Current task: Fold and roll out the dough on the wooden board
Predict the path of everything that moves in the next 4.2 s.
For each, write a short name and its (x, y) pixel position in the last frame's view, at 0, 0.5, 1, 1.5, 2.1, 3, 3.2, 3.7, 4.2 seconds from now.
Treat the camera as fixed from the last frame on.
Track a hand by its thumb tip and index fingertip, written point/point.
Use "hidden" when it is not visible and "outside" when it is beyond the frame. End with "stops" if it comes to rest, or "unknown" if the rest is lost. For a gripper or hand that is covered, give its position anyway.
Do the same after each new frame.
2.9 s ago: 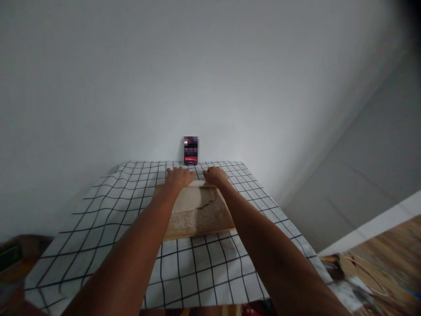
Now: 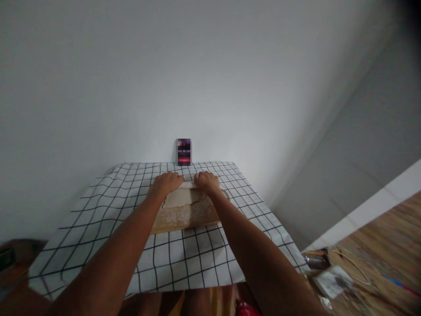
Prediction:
white rolling pin: (188, 185) (188, 191) (185, 195) (185, 195) (185, 195) (189, 197) (190, 198) (189, 194) (189, 195)
left hand: (179, 176)/(177, 179) (181, 186)/(177, 189) (184, 199)/(182, 190) (184, 199)/(182, 191) (183, 199)/(182, 191) (178, 188)/(179, 184) (180, 187)/(182, 182) (181, 182)/(180, 182) (177, 189)/(174, 187)
right hand: (198, 175)/(200, 179) (198, 185)/(199, 189) (195, 192)/(198, 186) (195, 192)/(198, 188) (195, 193)/(197, 188) (202, 193)/(202, 197) (202, 197)/(202, 199) (203, 187)/(203, 189) (201, 185)/(201, 187)

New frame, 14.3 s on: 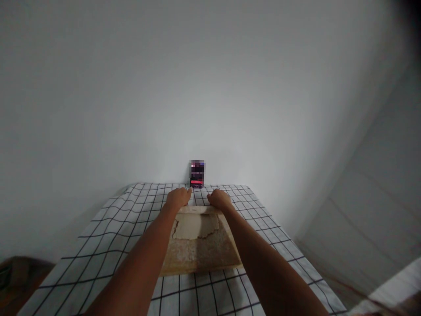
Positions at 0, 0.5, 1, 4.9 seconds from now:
white rolling pin: (197, 210) (197, 208) (198, 210) (202, 226)
left hand: (192, 188)/(186, 200) (196, 189)/(188, 203) (196, 194)/(187, 203) (197, 221)/(194, 220)
right hand: (210, 196)/(212, 197) (206, 196)/(209, 196) (207, 197)/(210, 197) (198, 230)/(210, 214)

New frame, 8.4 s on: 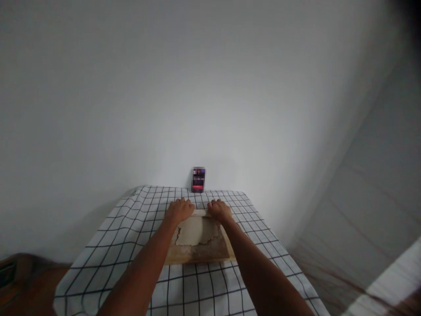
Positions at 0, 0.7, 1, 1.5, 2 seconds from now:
white rolling pin: (199, 212) (199, 218) (198, 221) (206, 230) (207, 232)
left hand: (190, 205)/(188, 206) (191, 211)/(186, 216) (194, 223)/(193, 218) (200, 231)/(201, 222) (197, 222)/(198, 217)
right hand: (211, 204)/(212, 206) (213, 216)/(211, 219) (212, 218)/(209, 220) (218, 216)/(214, 216) (220, 217)/(216, 217)

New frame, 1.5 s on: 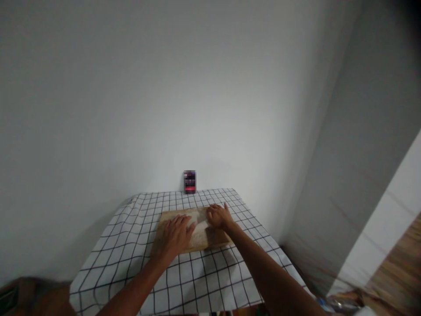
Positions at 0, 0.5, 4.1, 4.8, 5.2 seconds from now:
left hand: (194, 227)/(194, 220) (190, 220)/(192, 216) (190, 217)/(189, 212) unknown

